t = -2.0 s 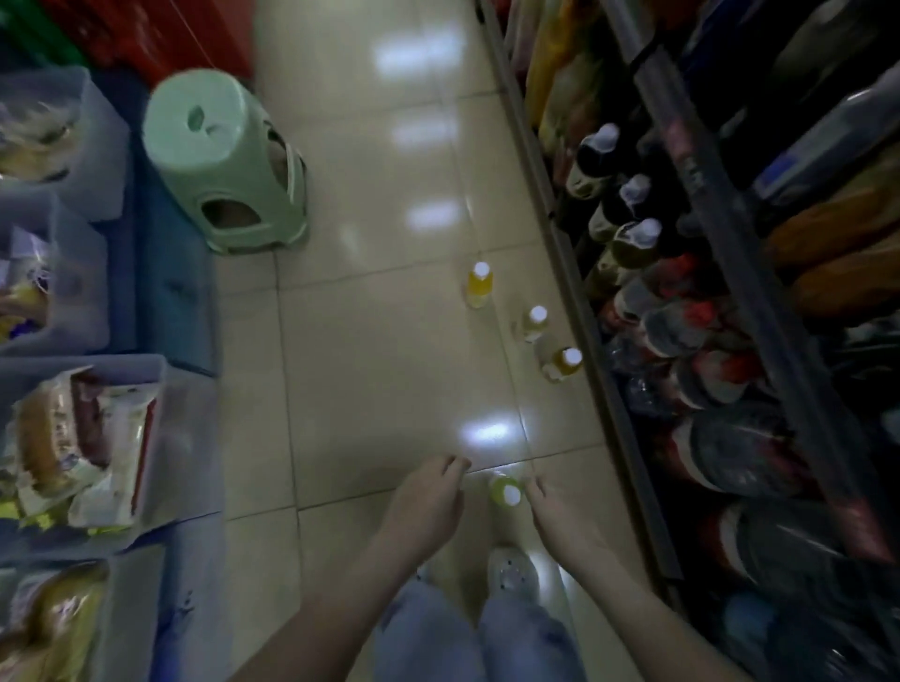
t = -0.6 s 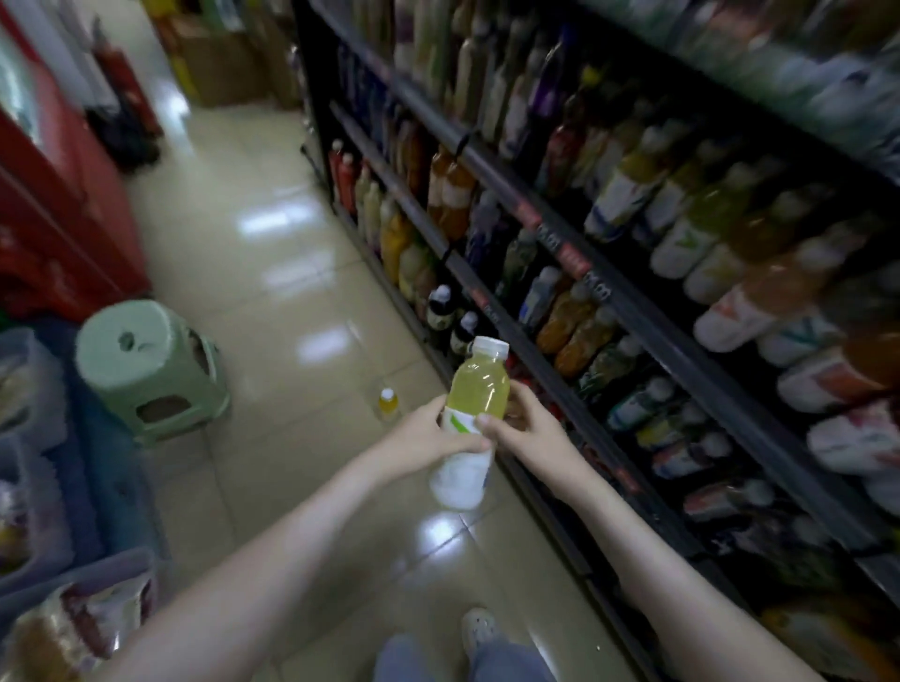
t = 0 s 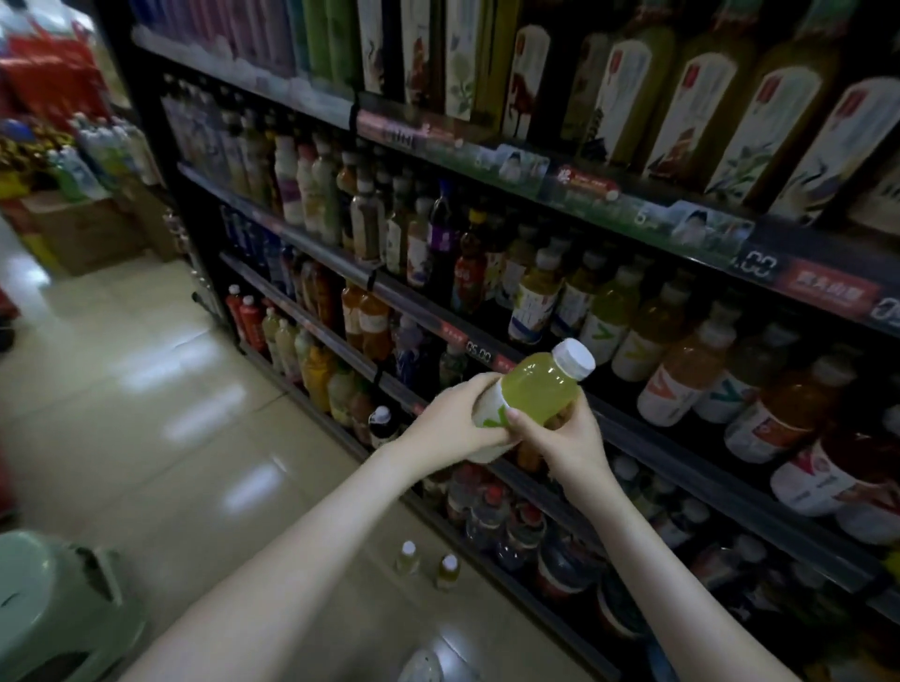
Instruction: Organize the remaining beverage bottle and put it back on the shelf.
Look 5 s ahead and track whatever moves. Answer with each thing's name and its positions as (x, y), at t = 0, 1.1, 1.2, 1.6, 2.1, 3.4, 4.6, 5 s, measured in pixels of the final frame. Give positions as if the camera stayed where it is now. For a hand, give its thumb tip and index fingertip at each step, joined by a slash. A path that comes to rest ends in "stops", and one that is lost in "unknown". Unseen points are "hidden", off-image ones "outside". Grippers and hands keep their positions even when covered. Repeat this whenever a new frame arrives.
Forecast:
lime-green vitamin drink bottle: (527, 398) (593, 328) (594, 331) (603, 315) stops
tea bottle with green, white and orange label: (447, 571) (447, 571) (447, 571) (447, 571) (447, 571) (414, 481) (565, 360) (575, 351)
left hand: (522, 429)/(508, 373) (519, 319)/(539, 297) (527, 320)/(546, 296) (473, 356)/(489, 337) (391, 500)/(401, 487) (407, 450)/(417, 438) (525, 287)/(550, 245) (538, 292)/(548, 265)
right hand: (507, 410)/(534, 379) (574, 328)/(584, 336) (574, 337)/(586, 339) (499, 381)/(526, 360) (443, 530)/(446, 519) (435, 399)/(437, 404) (580, 323)/(600, 313) (585, 313)/(603, 299)

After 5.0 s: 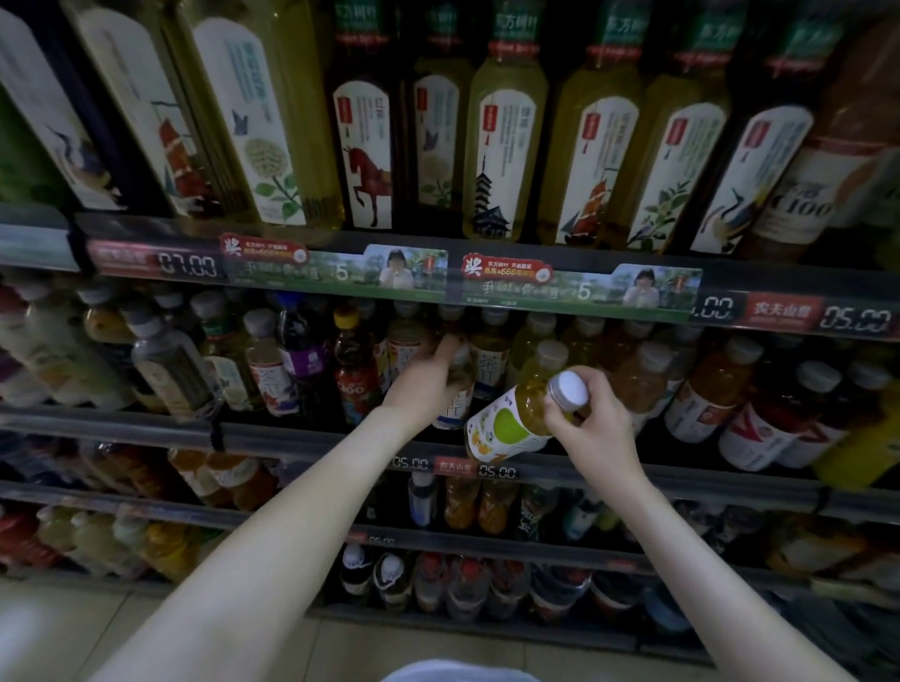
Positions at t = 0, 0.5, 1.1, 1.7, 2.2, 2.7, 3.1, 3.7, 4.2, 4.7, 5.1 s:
tea bottle with green, white and orange label: (520, 419) (513, 417) (524, 426) (569, 454) (474, 447) (431, 419) (422, 411) (420, 406) (356, 389) (334, 388) (325, 375)
tea bottle with blue and white label: (454, 389) (413, 392) (442, 387) (450, 380) (432, 362) stops
red-label Qoo bottle with yellow cap: (356, 368) (356, 368) (356, 368) (356, 368) (356, 336) (346, 388) (330, 402) (321, 391) (234, 424) (232, 440) (418, 471)
left hand: (462, 379)/(457, 342) (395, 383)/(385, 358) (439, 367)/(446, 344) (451, 369)/(452, 320) (354, 368)/(364, 316) (344, 407)/(342, 342) (319, 416)/(292, 369) (319, 394)/(287, 345) (231, 406)/(182, 351) (223, 416)/(187, 357) (415, 441)/(404, 370)
right hand: (545, 401)/(557, 377) (542, 386)/(557, 369) (549, 394)/(570, 373) (589, 422)/(611, 401) (489, 412)/(506, 385) (460, 389)/(477, 367) (455, 379)/(469, 360) (445, 381)/(462, 355) (367, 361)/(389, 337) (330, 362)/(366, 326) (387, 513)/(410, 432)

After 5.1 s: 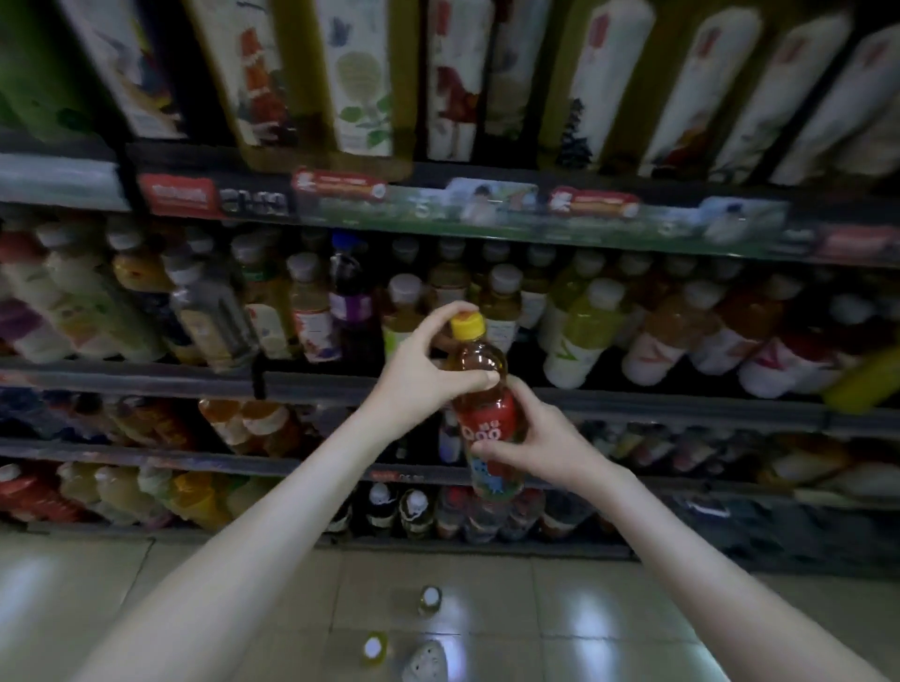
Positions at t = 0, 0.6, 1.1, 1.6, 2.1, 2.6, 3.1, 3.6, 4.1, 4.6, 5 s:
red-label Qoo bottle with yellow cap: (485, 408) outside outside outside outside outside outside outside outside hidden hidden
left hand: (496, 379)/(482, 310) outside outside outside outside outside outside outside outside outside outside
right hand: (468, 447)/(477, 372) outside outside outside outside outside outside outside outside outside outside

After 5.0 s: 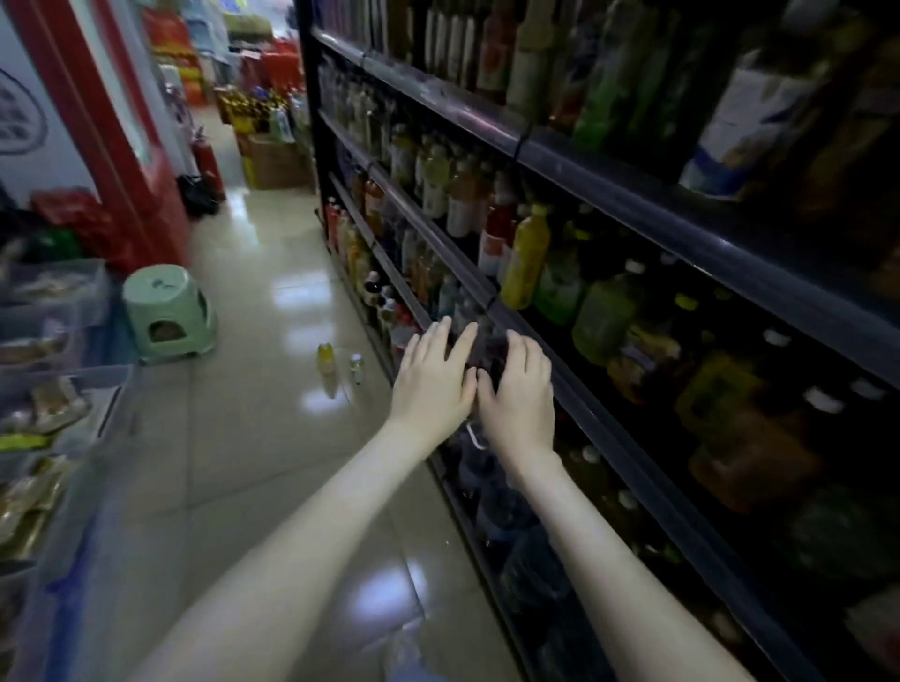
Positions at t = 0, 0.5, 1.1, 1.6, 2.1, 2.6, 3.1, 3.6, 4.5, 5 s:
square jasmine tea bottle with green neck band: hidden hidden (391, 135) (391, 135) (389, 135) (375, 137) (359, 78) (379, 35) (431, 28) (440, 34)
left hand: (472, 364)/(469, 318) (307, 188)/(303, 164) (306, 125)/(310, 108) (337, 123)/(347, 107) (357, 120)/(369, 100) (352, 129)/(365, 109) (344, 87)/(355, 68) (359, 40)/(376, 17) (395, 36)/outside (395, 37)/(392, 0)
right hand: (483, 369)/(511, 331) (327, 183)/(342, 162) (329, 133)/(342, 114) (351, 133)/(363, 114) (381, 122)/(395, 97) (361, 126)/(374, 115) (341, 61)/(351, 31) (359, 43)/(362, 19) (414, 34)/outside (422, 58)/(430, 17)

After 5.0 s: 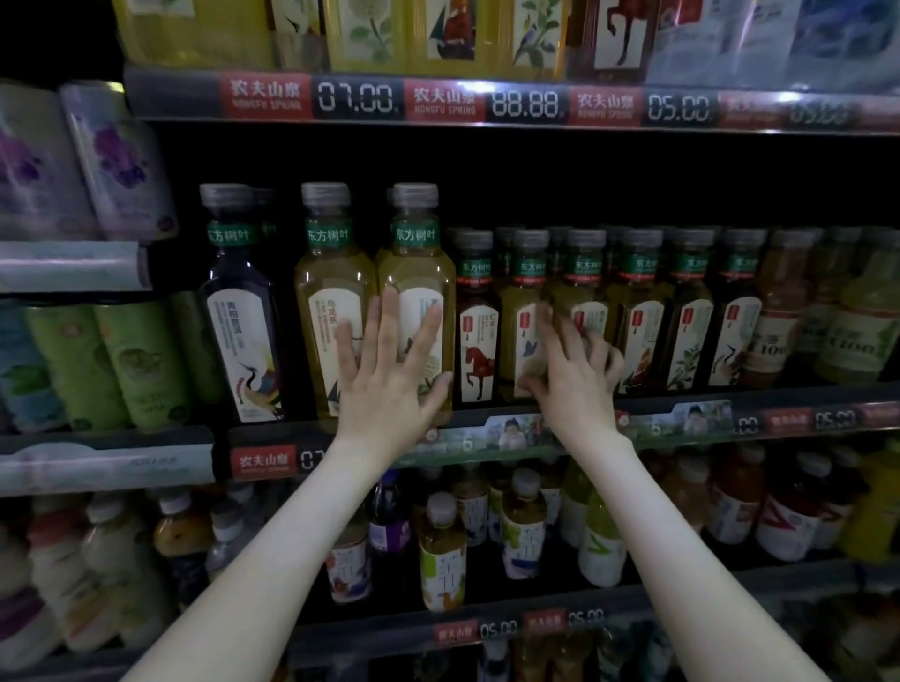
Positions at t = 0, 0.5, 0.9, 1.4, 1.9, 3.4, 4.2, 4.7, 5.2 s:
purple-label soda bottle with blue cap: (388, 529) (388, 529) (385, 507) (378, 582) (545, 629) outside outside outside outside
left hand: (445, 368)/(430, 302) (372, 577)/(389, 519) (343, 608)/(352, 537) (386, 621)/(374, 547) outside/(531, 654) outside outside outside outside
right hand: (525, 374)/(546, 304) (443, 549)/(457, 485) (365, 524)/(404, 466) (357, 618)/(358, 542) outside/(534, 650) outside outside outside outside

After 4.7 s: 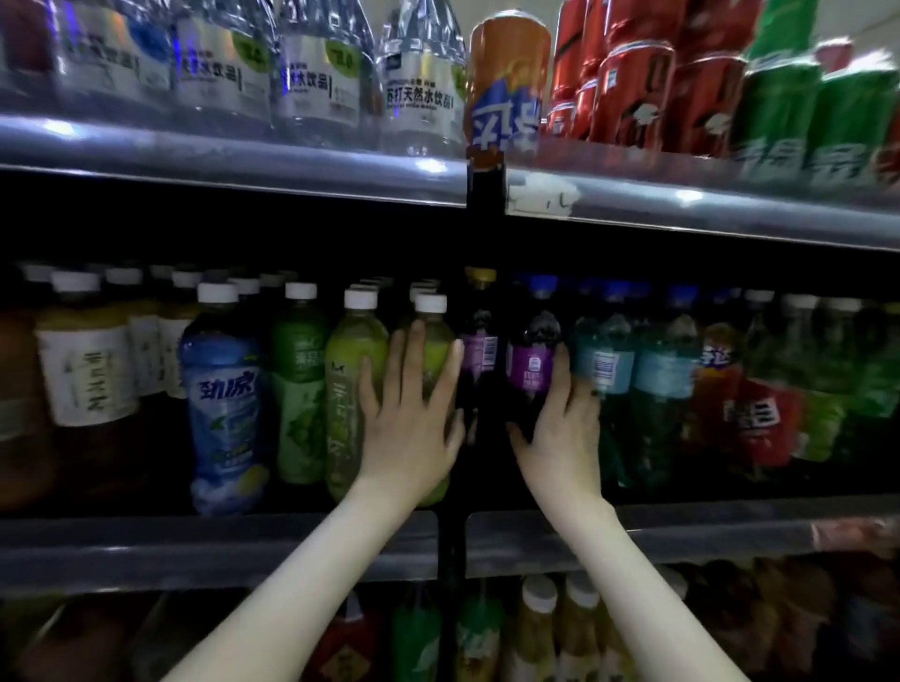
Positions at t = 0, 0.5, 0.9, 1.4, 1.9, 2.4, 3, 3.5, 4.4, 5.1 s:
left hand: (455, 411)/(447, 335) (433, 462)/(440, 397) (164, 679)/(170, 597) outside unknown
right hand: (512, 420)/(566, 344) (522, 451)/(546, 369) outside/(205, 609) outside unknown

